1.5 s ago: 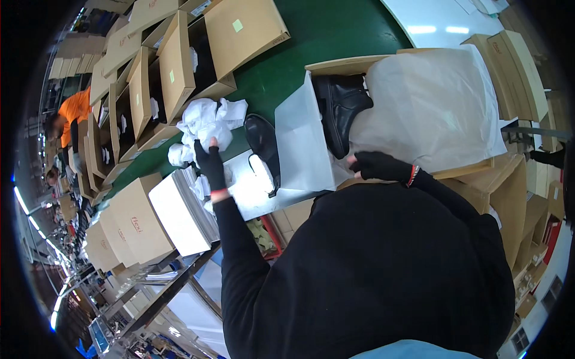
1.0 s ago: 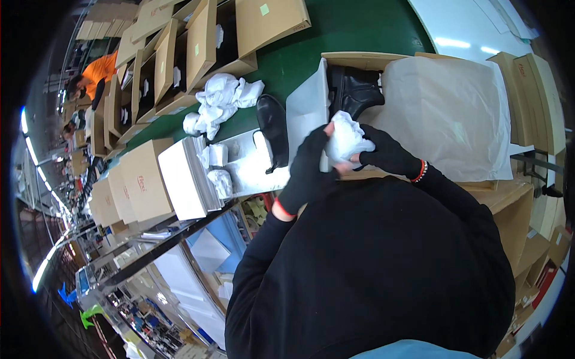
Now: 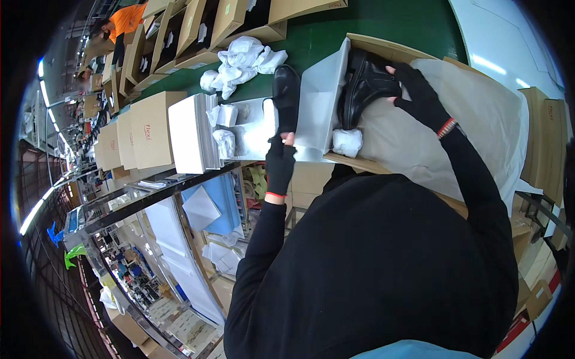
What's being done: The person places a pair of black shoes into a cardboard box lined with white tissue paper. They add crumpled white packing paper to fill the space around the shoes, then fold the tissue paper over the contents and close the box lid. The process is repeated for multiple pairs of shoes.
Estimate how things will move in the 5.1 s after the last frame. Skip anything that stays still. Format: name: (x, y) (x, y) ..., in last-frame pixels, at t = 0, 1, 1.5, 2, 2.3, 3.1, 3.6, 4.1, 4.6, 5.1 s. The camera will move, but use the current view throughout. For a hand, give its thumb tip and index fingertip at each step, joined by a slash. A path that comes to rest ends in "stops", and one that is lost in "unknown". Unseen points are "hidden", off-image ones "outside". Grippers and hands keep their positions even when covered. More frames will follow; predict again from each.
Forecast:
cardboard shoe box: (404, 117) (426, 121) (378, 112) (375, 118) (414, 128) stops
white tissue paper: (431, 139) (435, 117) (446, 136) stops
black ankle boot: (285, 101) (285, 101) (285, 101) (285, 101) (287, 103) (294, 109) (311, 91) (387, 135) stops
white divider sheet: (185, 135) (185, 135) (191, 136) (164, 122) (258, 78) (385, 91) stops
crumpled white paper wad: (270, 60) (270, 60) (270, 60) (270, 60) (270, 60) (270, 60) (270, 60) (270, 60) (291, 62) (323, 62)
left hand: (297, 136)/(299, 139) (398, 177)/(405, 166) (185, 137)/(173, 143) (154, 140)/(147, 142) (230, 93)/(219, 76) (320, 108)/(305, 69) (277, 103)/(290, 73) (371, 130)/(372, 107) (306, 78)/(299, 63) (311, 70)/(305, 55)
right hand: (395, 99)/(391, 67) (374, 121)/(370, 89) (357, 171)/(351, 164) (341, 161)/(339, 139) (410, 166)/(434, 124) (423, 187)/(454, 150) (426, 193)/(457, 154) (425, 196)/(455, 158) (436, 174)/(459, 145) (365, 160)/(389, 121)

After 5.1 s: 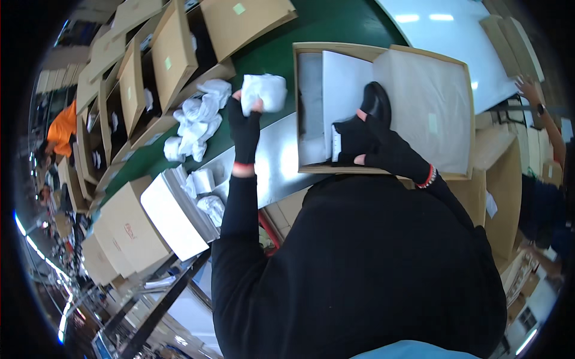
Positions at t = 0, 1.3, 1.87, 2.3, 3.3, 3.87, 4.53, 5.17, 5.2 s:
cardboard shoe box: (382, 109) (382, 109) (382, 109) (382, 109) (457, 75) (479, 62) (469, 58) stops
white tissue paper: (422, 108) (412, 114) (331, 132) (334, 116) (449, 80) hidden hidden hidden hidden
crumpled white paper wad: (264, 92) (359, 72) hidden hidden hidden hidden hidden hidden hidden
crumpled white paper wad: hidden hidden hidden hidden hidden (203, 91) (181, 118) (218, 116) (218, 116)
cardboard shoe box: (235, 27) (235, 27) (235, 27) (235, 27) (235, 27) (235, 27) (235, 27) (304, 16) (315, 25)
black ankle boot: hidden hidden hidden hidden hidden hidden hidden (286, 32) (297, 37)
left hand: (263, 104)/(250, 92) (356, 79)/(351, 54) (281, 159)/(259, 136) (310, 188)/(312, 156) (388, 116)/(366, 72) (235, 102)/(229, 82) (202, 132)/(192, 116) (327, 60)/(326, 56) (337, 70)/(335, 66)
right hand: (359, 161)/(359, 115) (433, 138)/(439, 135) (310, 150)/(282, 160) (315, 108)/(305, 87) (486, 70)/(492, 49) (453, 58)/(455, 43) outside (399, 79)/(390, 58) (394, 90)/(386, 68)

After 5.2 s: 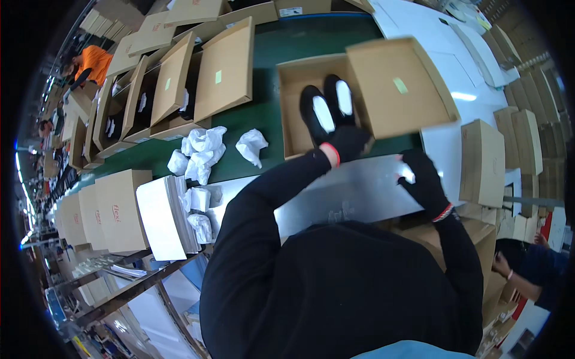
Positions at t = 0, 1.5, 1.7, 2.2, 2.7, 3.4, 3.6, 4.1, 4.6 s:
cardboard shoe box: (359, 97) (381, 172) (371, 160) (368, 164) (401, 178) stops
black ankle boot: (317, 114) (232, 193) (237, 205) stops
black ankle boot: (340, 101) (260, 193) (268, 198) stops
white tissue paper: hidden (165, 339) (165, 339) (164, 326) (144, 336) (335, 159) (363, 143) (364, 154) (378, 173)
left hand: (362, 143)/(362, 139) (244, 220)/(231, 209) (175, 261)/(179, 258) (146, 292)/(147, 295) (148, 282)/(147, 275) (263, 165)/(252, 142) (267, 156)/(254, 140) (303, 187)/(304, 157) (331, 211)/(328, 195)
right hand: (404, 177)/(404, 158) (361, 217)/(350, 203) (364, 216)/(351, 203) (362, 215)/(349, 204) (325, 188)/(315, 204) (462, 140)/(460, 130) (481, 145)/(487, 129) (460, 171)/(457, 141) (375, 114)/(382, 106)

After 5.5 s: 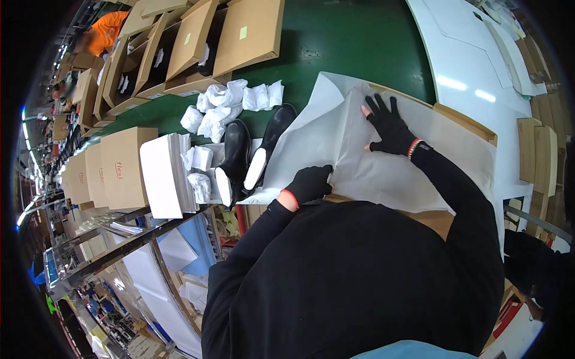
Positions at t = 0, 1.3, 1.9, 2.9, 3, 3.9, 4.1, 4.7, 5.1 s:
cardboard shoe box: (409, 157) (409, 157) (409, 157) (409, 157) (409, 157) (398, 163) (401, 159) stops
black ankle boot: (233, 162) (230, 168) (280, 195) (366, 136) (366, 136) (366, 136) (366, 136) (362, 127) hidden
white tissue paper: (382, 153) (386, 158) (414, 178) (414, 178) (414, 178) (430, 170) (435, 172) (397, 172) (392, 167)
left hand: (332, 188)/(330, 172) (240, 202)/(218, 185) (236, 136)/(242, 133) (380, 202)/(398, 184) (396, 219)/(416, 205) (344, 95)/(339, 91) (341, 86)/(335, 86) (263, 106)/(271, 96) (378, 191)/(373, 151)
right hand: (369, 142)/(366, 105) (363, 195)/(367, 175) (307, 202)/(295, 164) (411, 156)/(412, 139) (413, 157)/(415, 140) (380, 195)/(379, 179) (379, 194)/(379, 179) (361, 140)/(350, 139) (403, 145)/(396, 134)

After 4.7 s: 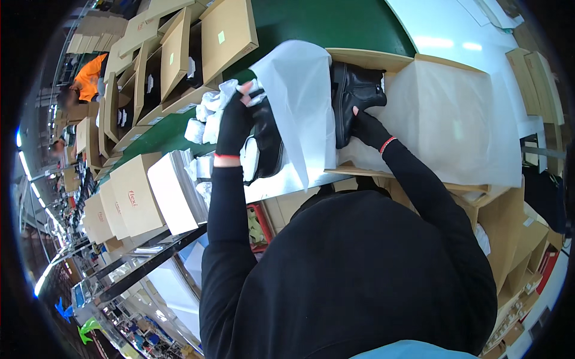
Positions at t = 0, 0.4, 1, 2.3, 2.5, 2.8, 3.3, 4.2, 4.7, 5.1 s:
cardboard shoe box: (409, 117) (409, 117) (395, 112) (400, 113) (400, 113) (400, 113) (400, 113) (395, 117) (401, 118) (416, 118)
black ankle boot: (266, 144) (266, 144) (266, 144) (266, 144) (266, 144) (266, 144) (266, 144) (257, 145) (385, 134) (405, 94)
white tissue paper: (395, 121) (387, 115) (382, 116) (382, 116) (382, 116) (382, 116) (382, 116) (429, 123) (449, 127) (421, 120)
white divider sheet: (171, 195) (171, 195) (171, 195) (143, 162) (149, 187) (118, 188) (362, 109) (381, 95) stops
left hand: (249, 96)/(255, 87) (384, 148)/(368, 111) (305, 169)/(305, 166) (141, 194)/(150, 188) (145, 211)/(149, 215) (116, 220)/(115, 213) (335, 128)/(334, 96) (254, 157)/(247, 130) (371, 141)/(362, 119) (410, 154)/(415, 117)
right hand: (357, 108)/(347, 112) (396, 97)/(388, 91) (388, 142)/(374, 114) (341, 153)/(334, 130) (363, 151)/(360, 127) (374, 144)/(371, 121) (438, 135)/(449, 115) (456, 135)/(473, 136) (483, 134)/(473, 126) (396, 136)/(398, 117)

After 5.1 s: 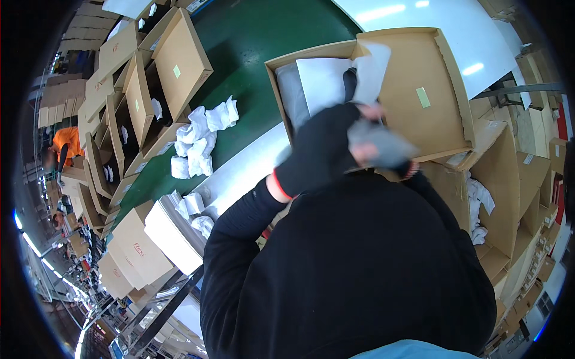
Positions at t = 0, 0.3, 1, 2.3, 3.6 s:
cardboard shoe box: (377, 99) (377, 99) (392, 87) (375, 80) (413, 27)
white tissue paper: (373, 108) (336, 110) (352, 112) hidden hidden
cardboard shoe box with black boots: (177, 70) (177, 70) (177, 70) (177, 70) (189, 63)
left hand: (372, 144)/(368, 105) (318, 128)/(301, 99) (332, 58)/(326, 45) (376, 133)/(375, 123) (202, 89)/(203, 81)
right hand: (361, 123)/(358, 104) (326, 152)/(321, 133) (483, 69)/(489, 62) (405, 110)/(429, 82) (321, 101)/(311, 75)

